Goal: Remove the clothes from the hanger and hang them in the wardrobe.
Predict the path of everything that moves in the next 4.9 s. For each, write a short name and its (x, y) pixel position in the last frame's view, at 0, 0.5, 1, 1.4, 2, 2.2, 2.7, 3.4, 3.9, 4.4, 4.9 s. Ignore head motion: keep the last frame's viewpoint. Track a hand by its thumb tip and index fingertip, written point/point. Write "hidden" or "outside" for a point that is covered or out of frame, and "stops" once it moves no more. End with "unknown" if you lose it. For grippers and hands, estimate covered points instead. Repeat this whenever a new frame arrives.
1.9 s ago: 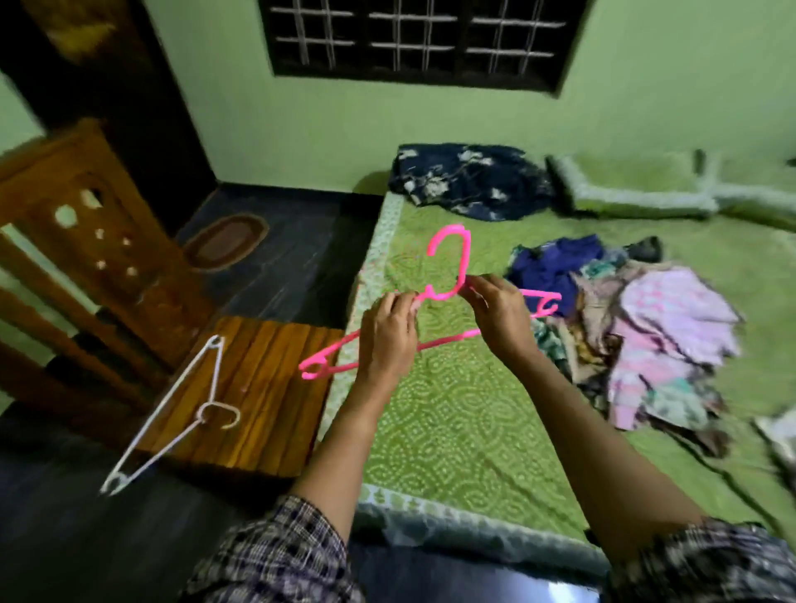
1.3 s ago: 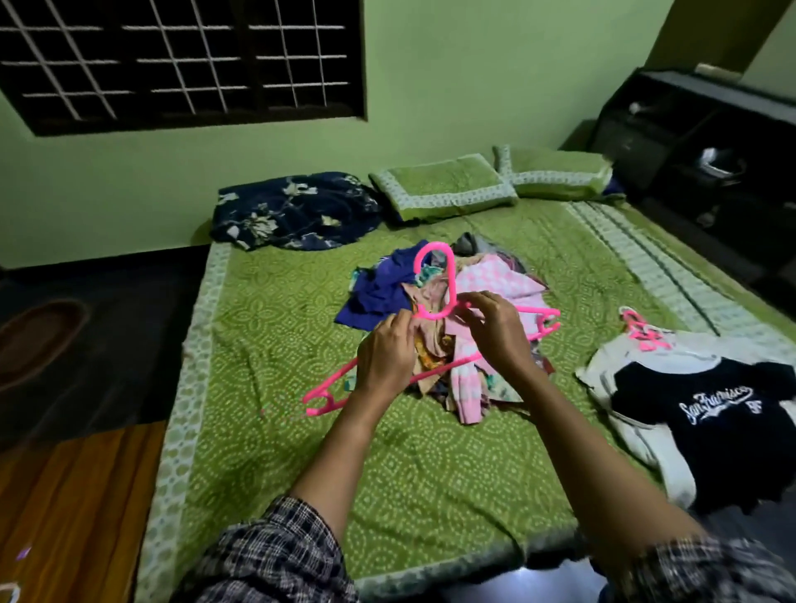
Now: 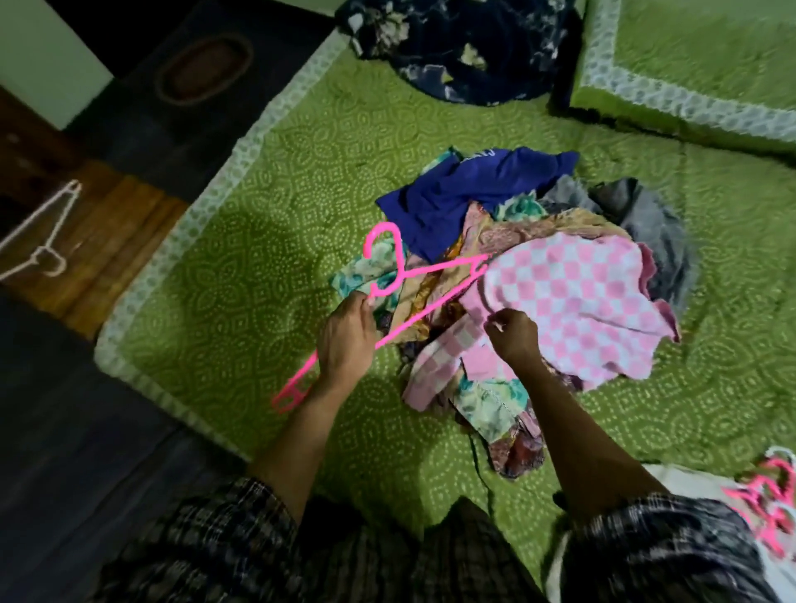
pink plastic hanger: (392, 291) (401, 287) (413, 273) (415, 240) (323, 6) outside (208, 14) outside outside outside outside
pink and white checkered sweater: (566, 302) (565, 306) (573, 304) (525, 337) (344, 316) (342, 295) (413, 239) (364, 250) (361, 225) (414, 276) (397, 241)
left hand: (366, 300)/(365, 295) (377, 292)/(377, 297) (393, 281)/(389, 281) (433, 290)/(416, 256) (284, 102)/(315, 90) (225, 8)/outside (286, 106)/(302, 133) outside outside (413, 94)/(387, 50) outside
right hand: (488, 325)/(490, 322) (491, 329)/(493, 304) (505, 300)/(506, 293) (466, 255)/(470, 250) (341, 210)/(342, 185) (296, 179)/(331, 231) outside (280, 207)/(346, 110) (359, 202)/(343, 162) (410, 28)/(412, 65) (401, 147)/(471, 67)

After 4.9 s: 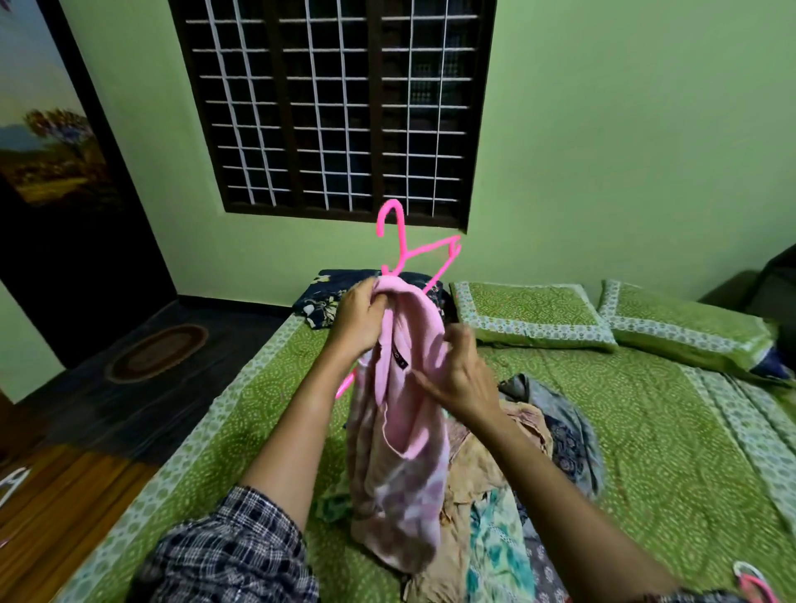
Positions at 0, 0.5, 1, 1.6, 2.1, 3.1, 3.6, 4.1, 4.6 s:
pink plastic hanger: (398, 270) (344, 273) (365, 322) (354, 333) (376, 347) (426, 321) (449, 315) (466, 331) (473, 355)
pink and white checkered sweater: (400, 429) (393, 411) (503, 456) (497, 451) (475, 451) (484, 445) (501, 454) (504, 449) (484, 439)
left hand: (377, 295)/(390, 282) (348, 296)/(344, 305) (335, 326)/(340, 315) (326, 340)/(324, 326) (349, 353)/(344, 351) (424, 345)/(409, 363) (404, 410)/(418, 394) (380, 411)/(390, 418) (363, 365)/(384, 362)
right hand: (412, 368)/(439, 335) (474, 336)/(465, 339) (507, 326)/(507, 331) (506, 315)/(518, 322) (471, 338)/(475, 346) (431, 302)/(450, 321) (457, 297)/(473, 318) (474, 309)/(493, 325) (488, 335)/(507, 352)

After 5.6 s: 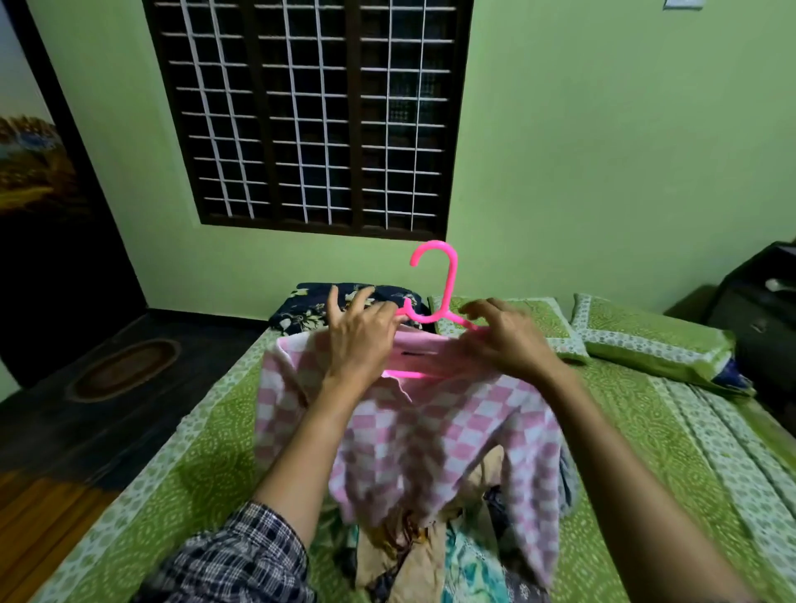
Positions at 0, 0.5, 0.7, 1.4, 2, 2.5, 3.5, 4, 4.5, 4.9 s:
pink plastic hanger: (432, 320) (426, 321) (417, 320) (428, 435) outside hidden outside outside outside outside
pink and white checkered sweater: (423, 435) (432, 460) (428, 475) outside hidden hidden outside outside outside outside
left hand: (394, 327)/(389, 318) (393, 324)/(371, 334) (377, 326)/(361, 332) (366, 493)/(346, 472) unknown
right hand: (461, 331)/(462, 313) (460, 324)/(461, 315) (496, 340)/(481, 322) (486, 487)/(514, 472) unknown

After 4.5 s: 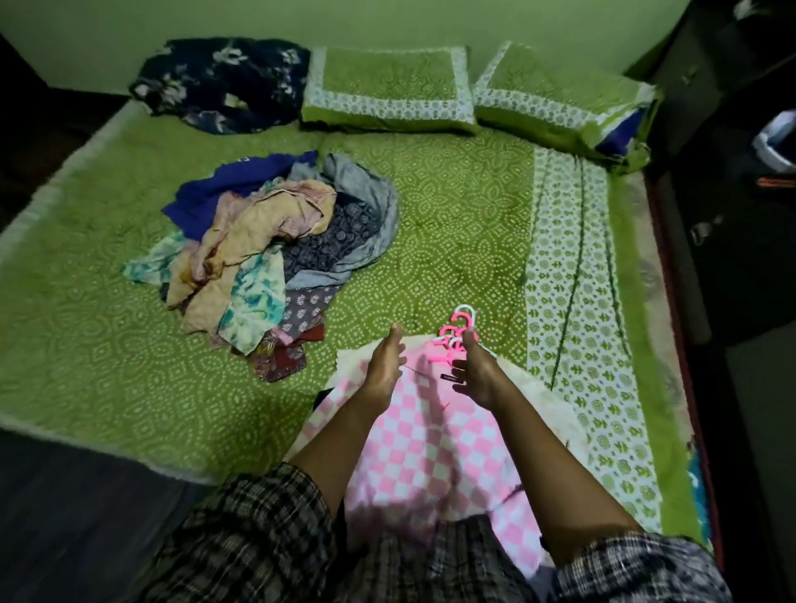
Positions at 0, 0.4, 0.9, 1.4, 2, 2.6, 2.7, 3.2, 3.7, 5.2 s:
left hand: (394, 326)/(402, 335) (206, 335)/(244, 333) outside outside outside outside outside outside outside outside
right hand: (465, 328)/(448, 345) (306, 304)/(311, 319) outside outside outside outside outside outside outside outside

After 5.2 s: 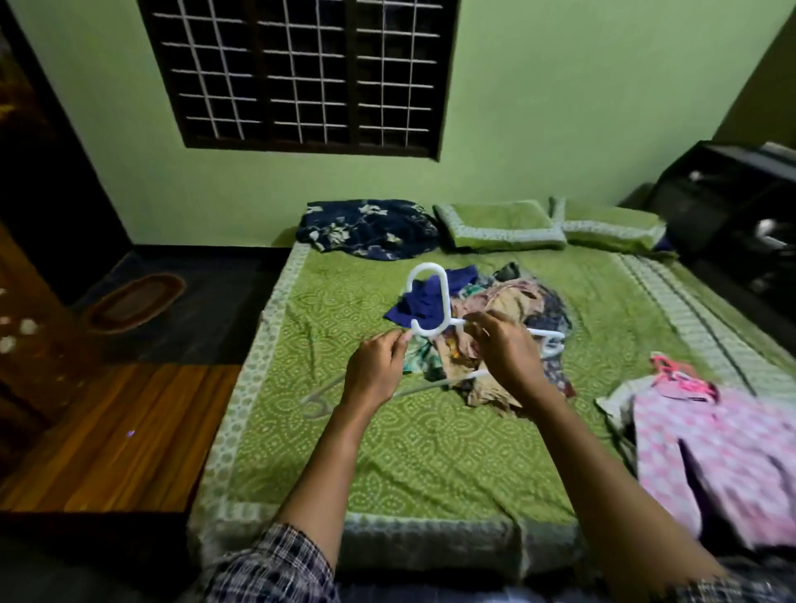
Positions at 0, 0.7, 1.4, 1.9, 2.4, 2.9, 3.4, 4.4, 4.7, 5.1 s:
white plastic hanger: (433, 333) (496, 286) (440, 266) (384, 284) (381, 303) (391, 283) (435, 225) (472, 139) (460, 120) (463, 112)
blue T-shirt: (427, 298) (427, 298) (427, 298) (427, 298) (433, 294) (437, 274) (447, 287) (446, 269) (443, 269) (441, 262)
left hand: (405, 333)/(406, 338) (483, 278)/(478, 275) (433, 259)/(428, 262) (379, 281)/(375, 283) (375, 300)/(371, 304) (387, 282)/(387, 289) (443, 238)/(440, 235) (465, 141)/(467, 160) (454, 126)/(461, 145) (461, 111)/(462, 134)
right hand: (470, 332)/(467, 324) (520, 283)/(518, 278) (461, 259)/(461, 259) (437, 310)/(436, 311) (438, 319)/(434, 321) (441, 279)/(441, 279) (453, 211)/(453, 214) (463, 197)/(462, 196) (476, 214)/(467, 210) (487, 209)/(481, 206)

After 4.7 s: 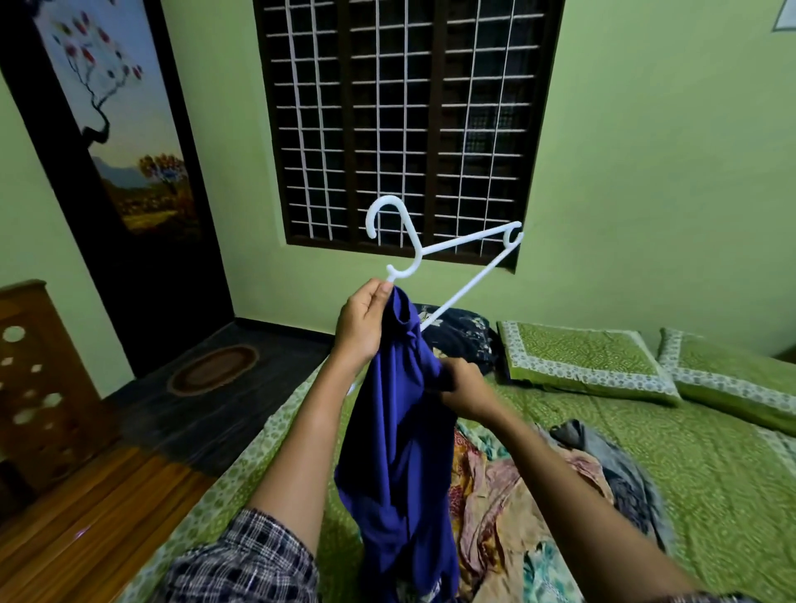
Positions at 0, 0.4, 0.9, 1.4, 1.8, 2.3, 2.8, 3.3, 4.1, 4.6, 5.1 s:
white plastic hanger: (408, 272) (405, 265) (448, 300) (403, 280) (442, 329) (432, 279) (422, 310) (465, 315) (412, 310) (478, 329) (457, 305)
blue T-shirt: (400, 448) (405, 434) (455, 455) (425, 452) (469, 457) (418, 454) (440, 450) (440, 475) (432, 450) (451, 474) (430, 467)
left hand: (387, 282)/(388, 309) (384, 269)/(386, 296) (447, 329)/(439, 335) (390, 314)/(403, 308) (448, 349)/(440, 363) (424, 302)/(427, 315) (452, 363)/(440, 338) (440, 332)/(451, 334) (400, 331)/(403, 337) (459, 342)/(455, 349) (447, 324)/(435, 338)
right hand: (436, 390)/(427, 382) (472, 377)/(461, 373) (437, 322)/(434, 322) (470, 425)/(472, 431) (441, 351)/(424, 347) (467, 445)/(472, 437) (434, 336)/(437, 357) (469, 420)/(475, 415) (494, 329)/(485, 326) (457, 324)/(463, 312) (458, 389)/(461, 396)

